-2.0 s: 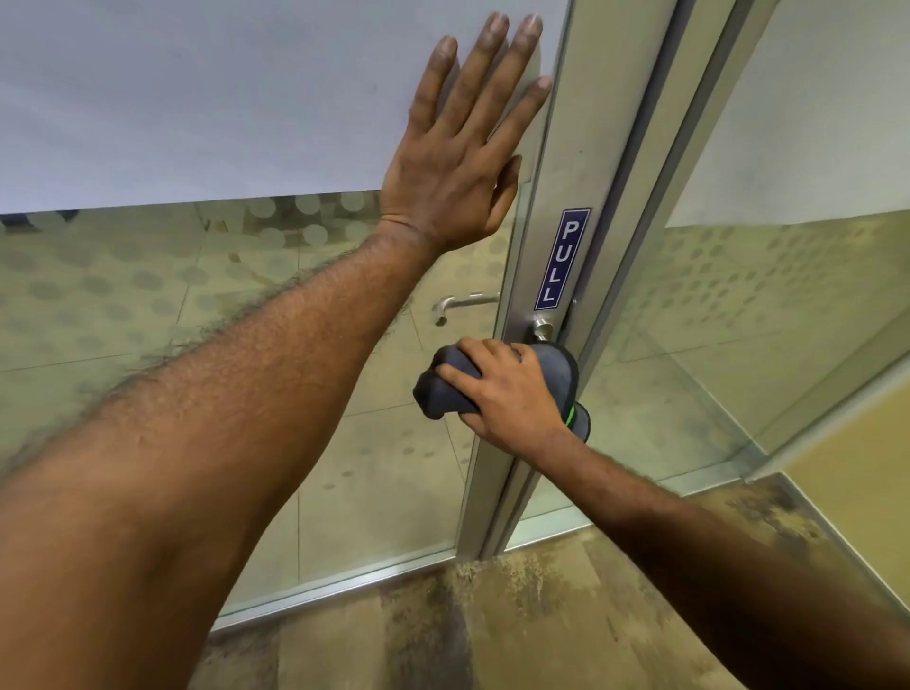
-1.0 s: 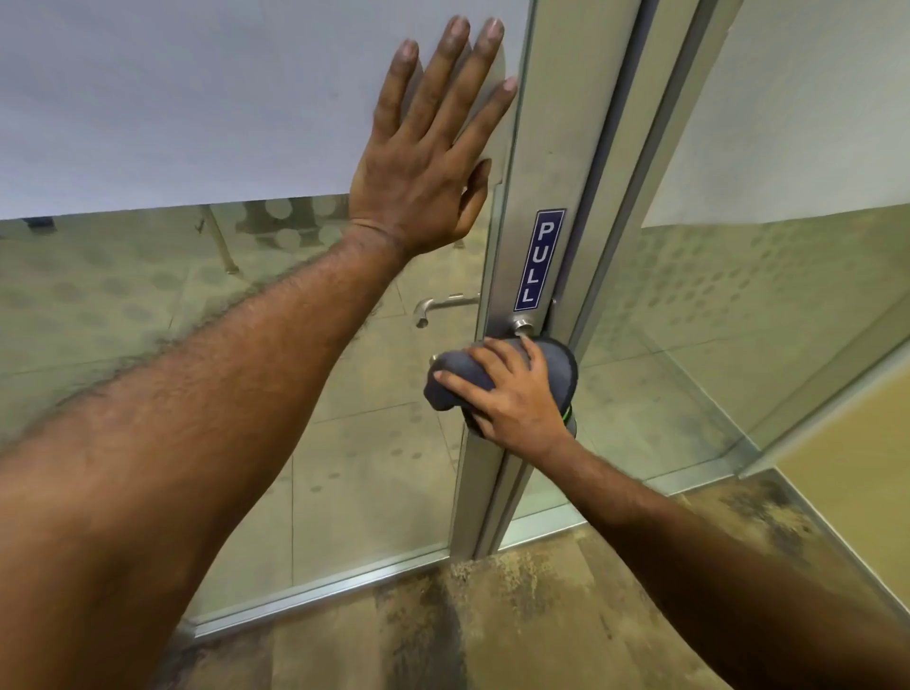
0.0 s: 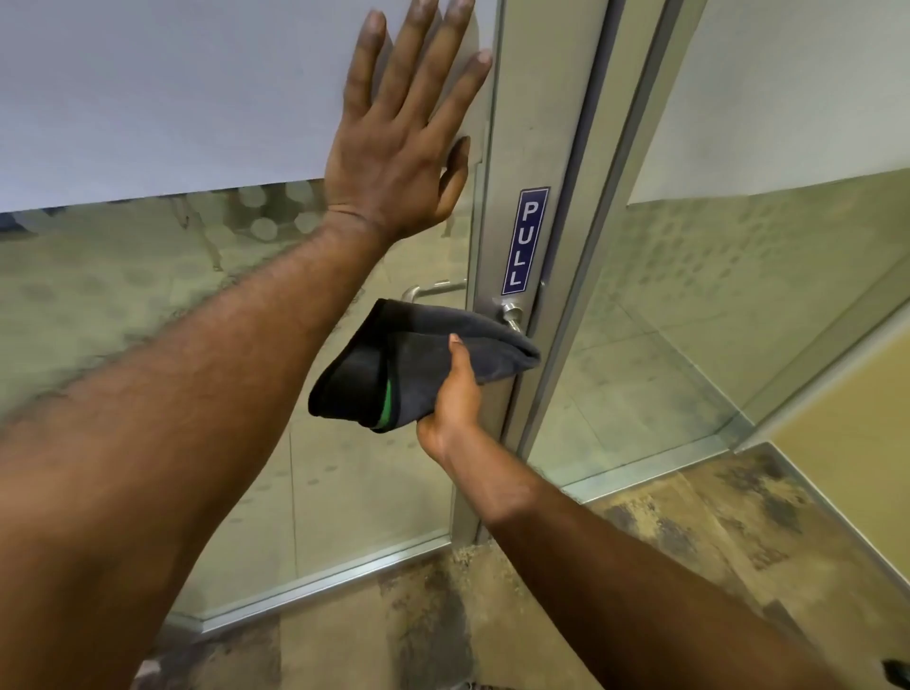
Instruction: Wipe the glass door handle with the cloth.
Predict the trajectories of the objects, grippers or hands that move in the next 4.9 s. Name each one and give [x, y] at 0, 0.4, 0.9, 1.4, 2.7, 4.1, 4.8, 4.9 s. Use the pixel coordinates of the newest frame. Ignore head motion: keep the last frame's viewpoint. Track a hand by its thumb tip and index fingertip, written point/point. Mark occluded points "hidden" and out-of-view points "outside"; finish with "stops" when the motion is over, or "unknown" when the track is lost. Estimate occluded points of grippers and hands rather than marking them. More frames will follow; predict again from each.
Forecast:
grey and green cloth: [419, 363] [428, 365] [443, 371] [450, 359] [462, 355] [439, 406] [470, 377] [462, 380]
left hand: [466, 129]/[476, 34] [460, 130]/[478, 30] [457, 130]/[473, 31] [455, 131]/[470, 32] [459, 131]/[476, 31] [462, 135]/[480, 41] [450, 172]/[474, 88] [448, 171]/[472, 87]
right hand: [447, 336]/[440, 350] [446, 334]/[464, 346] [460, 327]/[508, 300] [404, 366]/[444, 322] [479, 319]/[522, 309] [423, 403]/[489, 380] [486, 321]/[527, 322] [472, 327]/[523, 334]

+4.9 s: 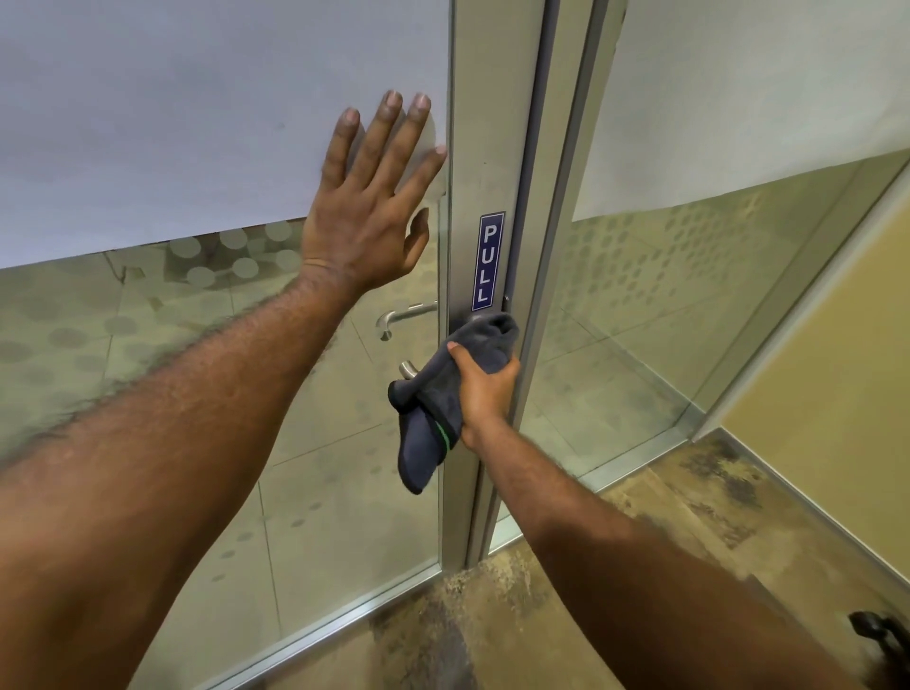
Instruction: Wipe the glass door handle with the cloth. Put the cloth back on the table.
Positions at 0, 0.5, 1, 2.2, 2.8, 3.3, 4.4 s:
grey and green cloth: [446, 394] [416, 438] [481, 492] [607, 520] [757, 600] [805, 617] outside
left hand: [420, 203]/[436, 130] [420, 207]/[434, 143] [433, 350]/[438, 307] [578, 435]/[572, 432] [732, 602]/[650, 532] [719, 546]/[696, 511] outside/[830, 606]
right hand: [451, 343]/[497, 345] [401, 413]/[456, 399] [463, 461]/[502, 424] [659, 530]/[651, 489] [827, 572]/[795, 540] [891, 646]/outside outside

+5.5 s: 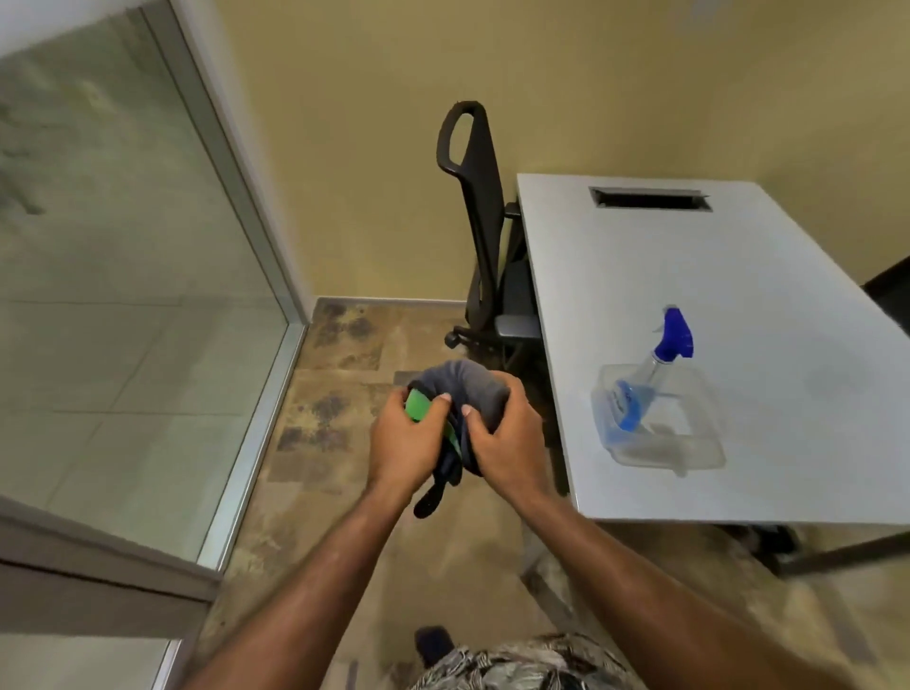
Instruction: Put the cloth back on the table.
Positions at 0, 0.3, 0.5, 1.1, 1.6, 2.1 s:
grey and green cloth: [455, 405] [513, 418] [575, 410] [745, 413] [704, 381] [664, 400]
left hand: [440, 395]/[433, 396] [498, 398]/[523, 413] [541, 401]/[570, 404] [642, 383]/[647, 397] [606, 395]/[582, 389] [600, 410]/[586, 397]
right hand: [464, 404]/[484, 372] [484, 458]/[530, 378] [541, 453]/[586, 377] [765, 404]/[766, 398] [717, 367]/[730, 369] [664, 382]/[660, 378]

